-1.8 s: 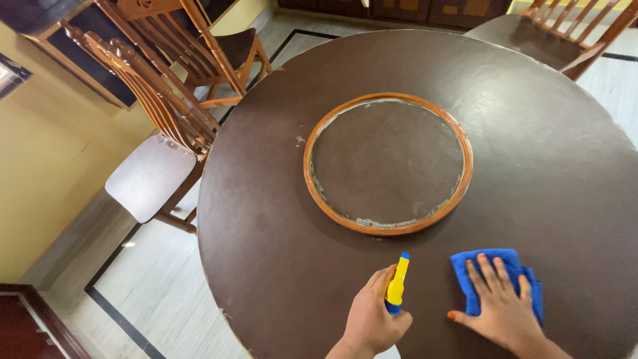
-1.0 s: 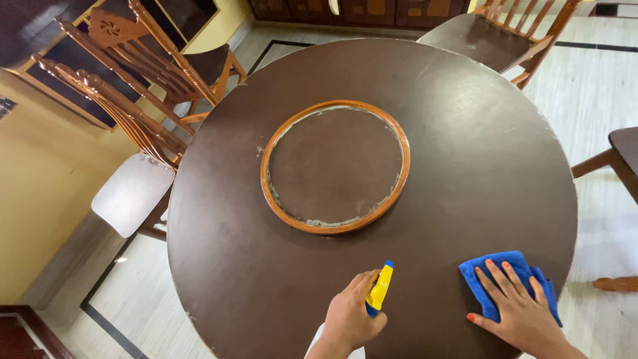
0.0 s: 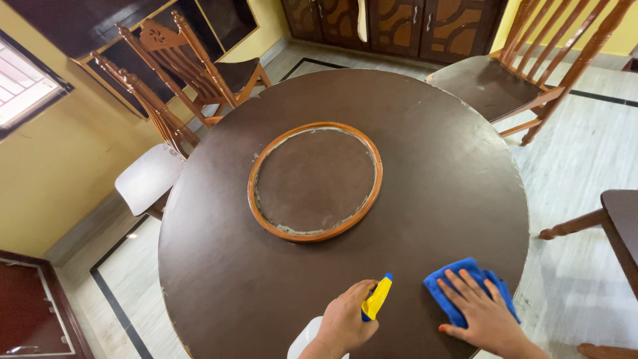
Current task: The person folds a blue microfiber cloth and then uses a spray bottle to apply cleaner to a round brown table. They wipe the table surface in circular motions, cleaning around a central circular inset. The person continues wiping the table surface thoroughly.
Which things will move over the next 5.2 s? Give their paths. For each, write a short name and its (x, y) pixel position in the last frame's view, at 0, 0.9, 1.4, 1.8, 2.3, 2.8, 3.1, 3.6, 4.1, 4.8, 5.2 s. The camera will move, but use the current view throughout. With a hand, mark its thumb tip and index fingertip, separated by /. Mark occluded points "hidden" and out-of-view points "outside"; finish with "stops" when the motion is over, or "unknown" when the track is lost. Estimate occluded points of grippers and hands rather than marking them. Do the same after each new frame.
blue microfiber cloth: (469, 291) (348, 264) (488, 225) (451, 256) (396, 287) (494, 235) (466, 231) (385, 234) (455, 172) (422, 187) (388, 222)
spray bottle with yellow and blue head: (372, 307) (348, 294) (344, 289) (344, 291) (353, 293) (371, 282) (392, 268) (395, 262) (405, 245) (419, 243) (410, 245)
left hand: (372, 320)/(374, 285) (352, 297)/(348, 271) (345, 294)/(347, 267) (346, 287)/(350, 272) (352, 290)/(355, 277) (374, 278)/(374, 264) (391, 262)/(391, 247) (391, 259)/(388, 246) (404, 240)/(399, 227) (413, 240)/(410, 229) (406, 242)/(401, 232)
right hand: (444, 332)/(443, 284) (341, 305)/(325, 270) (444, 233)/(469, 208) (414, 267)/(434, 239) (379, 309)/(369, 288) (460, 254)/(469, 219) (445, 250)/(441, 220) (383, 267)/(368, 257) (435, 196)/(433, 168) (422, 213)/(406, 195) (399, 249)/(380, 247)

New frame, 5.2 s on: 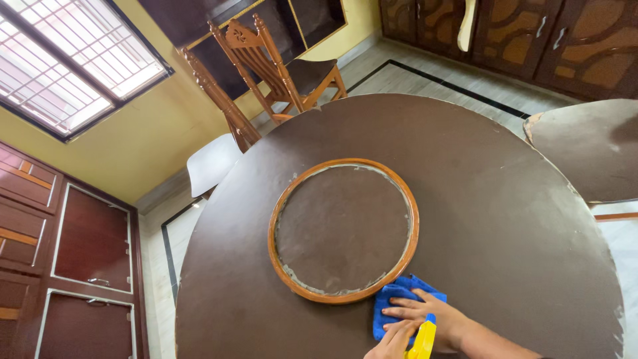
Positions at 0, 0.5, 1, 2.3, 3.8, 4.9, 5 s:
blue microfiber cloth: (406, 303) (421, 283) (529, 254) (570, 320) (558, 248) (447, 239) (461, 220)
spray bottle with yellow and blue head: (422, 345) (419, 342) (425, 342) outside (449, 306) (442, 303) (442, 302)
left hand: (418, 338)/(416, 323) (415, 335)/(414, 316) (420, 337)/(417, 317) (398, 358)/(401, 335) (453, 319)/(449, 281) (445, 307)/(433, 277) (439, 300)/(433, 277)
right hand: (407, 343)/(386, 329) (431, 322)/(401, 300) (498, 274)/(504, 242) (545, 343)/(548, 307) (531, 273)/(529, 240) (444, 274)/(426, 248) (453, 251)/(439, 225)

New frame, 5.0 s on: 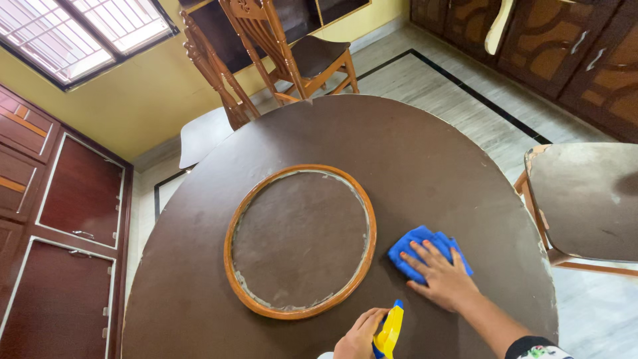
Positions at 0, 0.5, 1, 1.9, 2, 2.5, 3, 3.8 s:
blue microfiber cloth: (427, 254) (534, 240) (414, 280) (407, 247) (428, 234) (523, 240) (553, 280) (483, 307)
spray bottle with yellow and blue head: (387, 338) (389, 339) (385, 337) (395, 332) (396, 332) (401, 323) (404, 311) (351, 338)
left hand: (384, 335)/(384, 309) (393, 342)/(389, 311) (395, 344)/(387, 307) (395, 328)/(393, 307) (398, 328)/(395, 307) (395, 322)/(397, 309) (407, 319)/(405, 313) (350, 334)/(350, 319)
right hand: (411, 285)/(404, 255) (512, 254)/(520, 227) (415, 313)/(394, 282) (397, 280)/(387, 251) (410, 264)/(407, 233) (486, 267)/(509, 226) (507, 279)/(557, 241) (479, 321)/(475, 291)

